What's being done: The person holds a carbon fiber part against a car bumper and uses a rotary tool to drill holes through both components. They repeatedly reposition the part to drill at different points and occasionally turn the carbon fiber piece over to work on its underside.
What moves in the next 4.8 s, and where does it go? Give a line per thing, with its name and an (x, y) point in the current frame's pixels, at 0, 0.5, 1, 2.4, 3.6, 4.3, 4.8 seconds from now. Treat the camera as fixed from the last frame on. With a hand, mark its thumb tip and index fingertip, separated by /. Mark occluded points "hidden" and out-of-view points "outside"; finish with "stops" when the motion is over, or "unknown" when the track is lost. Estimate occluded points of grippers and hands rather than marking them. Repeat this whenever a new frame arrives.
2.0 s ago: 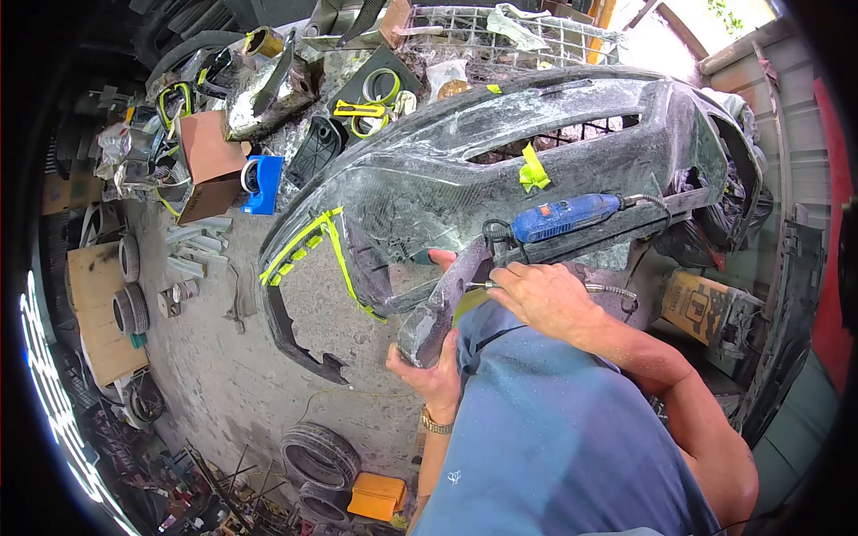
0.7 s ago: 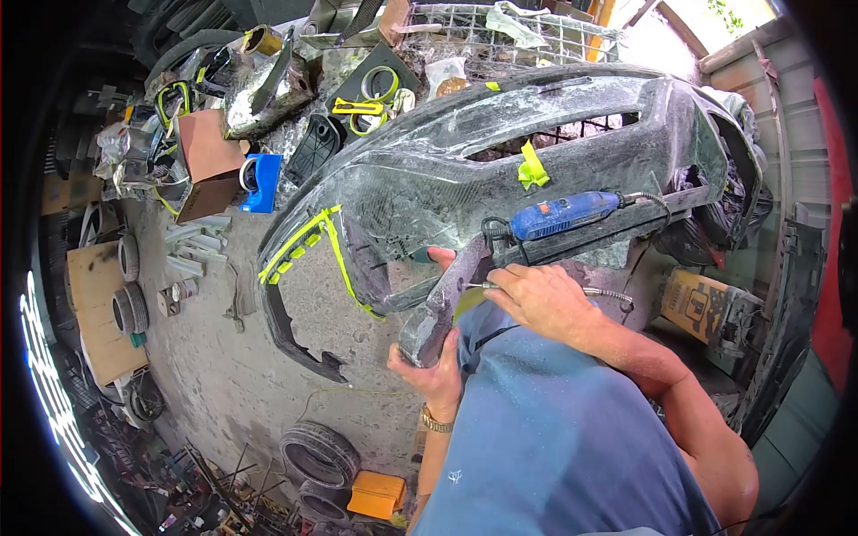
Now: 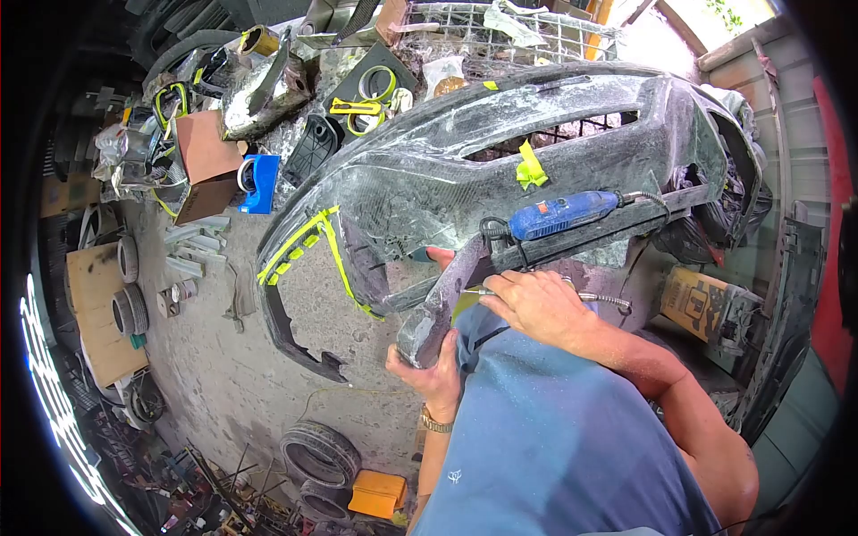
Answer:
curved carbon fiber part: (440, 303) (441, 302) (441, 303) (441, 302) (441, 303) (440, 302) (412, 293)
rotary tool flex-shaft handpiece: (509, 293) (511, 290) (510, 293) (511, 289) (512, 288) (512, 289) (516, 234)
left hand: (446, 334)/(395, 338) (446, 334)/(396, 339) (444, 334)/(396, 340) (448, 333)/(395, 338) (446, 334)/(398, 339) (446, 333)/(395, 338) (392, 341)/(356, 340)
right hand: (488, 303)/(502, 293) (489, 300)/(495, 286) (488, 305)/(494, 289) (489, 303)/(494, 286) (491, 301)/(496, 284) (489, 298)/(497, 285) (501, 249)/(501, 226)

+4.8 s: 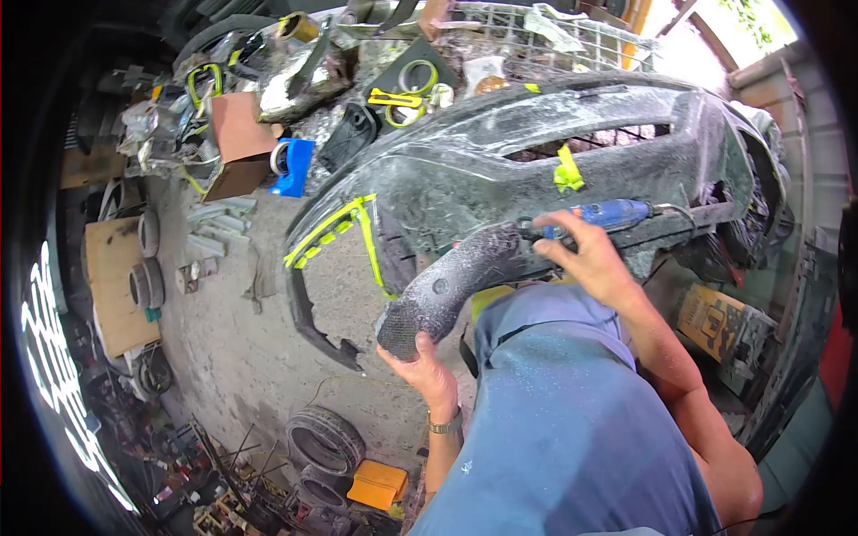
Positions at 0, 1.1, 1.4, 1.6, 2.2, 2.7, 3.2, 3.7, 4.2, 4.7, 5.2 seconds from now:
curved carbon fiber part: (444, 285) (459, 283) (471, 290) (477, 295) (484, 295) stops
rotary tool flex-shaft handpiece: (552, 234) (545, 221) (549, 272) (552, 276) (552, 275) (548, 274) (553, 273) (550, 272) (552, 274) stops
left hand: (421, 331)/(383, 328) (459, 341)/(428, 316) (473, 340)/(437, 323) (485, 345)/(451, 328) (492, 340)/(459, 332) stops
right hand: (537, 248)/(537, 226) (535, 228)/(536, 199) (529, 287)/(538, 272) (535, 290)/(548, 276) (528, 291)/(540, 273) (527, 288)/(540, 274) (531, 286)/(543, 274) (528, 286)/(535, 273) (531, 287)/(536, 273) (529, 292)/(541, 282) (532, 294)/(541, 284)

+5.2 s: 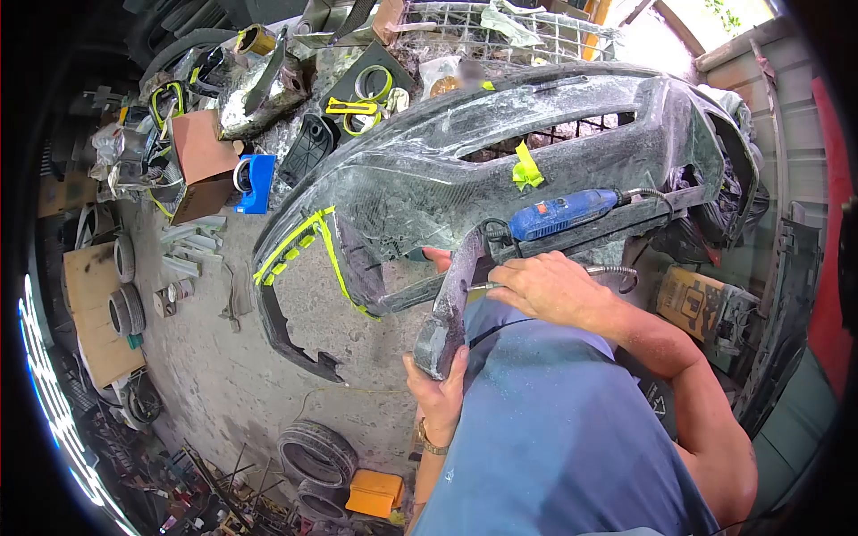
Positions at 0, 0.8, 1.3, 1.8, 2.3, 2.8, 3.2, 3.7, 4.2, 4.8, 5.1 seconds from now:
rotary tool flex-shaft handpiece: (516, 281) (518, 281) (518, 287) (517, 301) (513, 300) (512, 297) (513, 300) (514, 298) (511, 303) (513, 303) (513, 293)
left hand: (461, 350)/(427, 337) (462, 345)/(431, 344) (461, 350)/(427, 343) (457, 356)/(428, 348) (458, 359)/(421, 346) (459, 358)/(422, 349) (461, 356)/(431, 353) stops
right hand: (495, 297)/(505, 285) (497, 295)/(506, 284) (496, 303)/(503, 291) (498, 312)/(509, 302) (489, 311)/(502, 301) (491, 309)/(505, 298) (490, 313)/(503, 301) (491, 312)/(504, 300) (493, 314)/(504, 303) (493, 316)/(501, 302) (493, 308)/(506, 297)

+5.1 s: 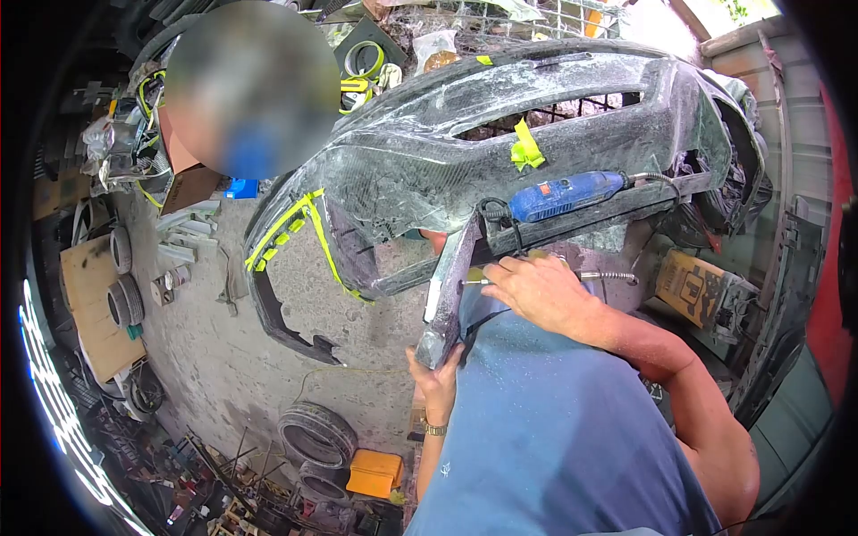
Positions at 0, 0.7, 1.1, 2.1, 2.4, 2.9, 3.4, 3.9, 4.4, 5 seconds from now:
curved carbon fiber part: (448, 289) (411, 275) (428, 289) (404, 248) (417, 267) (414, 275) stops
rotary tool flex-shaft handpiece: (511, 280) (576, 202) (525, 228) (508, 248) (499, 258) (497, 267) stops
left hand: (458, 344)/(429, 342) (378, 362)/(366, 320) (385, 367)/(362, 316) (381, 267)/(384, 252) (402, 279)/(374, 260) (405, 276)/(352, 246) stops
right hand: (489, 296)/(503, 283) (543, 217)/(545, 201) (490, 245)/(477, 203) (489, 264)/(489, 243) (500, 271)/(500, 254) (477, 280)/(492, 264) (470, 281)/(483, 263) stops

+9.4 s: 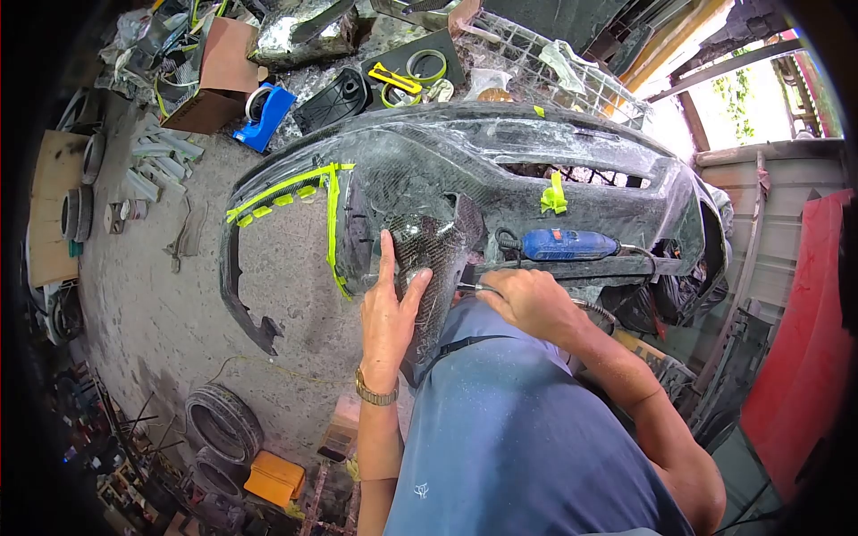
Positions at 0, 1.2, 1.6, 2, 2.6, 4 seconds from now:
curved carbon fiber part: (434, 275) (434, 281) (435, 274) (434, 279) (445, 261) (450, 261)
rotary tool flex-shaft handpiece: (501, 291) (535, 285) (545, 280) (528, 278) (522, 284) (514, 288)
left hand: (428, 272)/(381, 234) (433, 274)/(378, 232) (432, 269)/(380, 227) (429, 272)/(383, 231) (430, 266)/(389, 221) (439, 265)/(391, 220)
right hand: (482, 299)/(489, 287) (518, 287)/(526, 290) (528, 284)/(533, 285) (529, 288)/(519, 276) (506, 291)/(514, 279) (497, 293)/(504, 286)

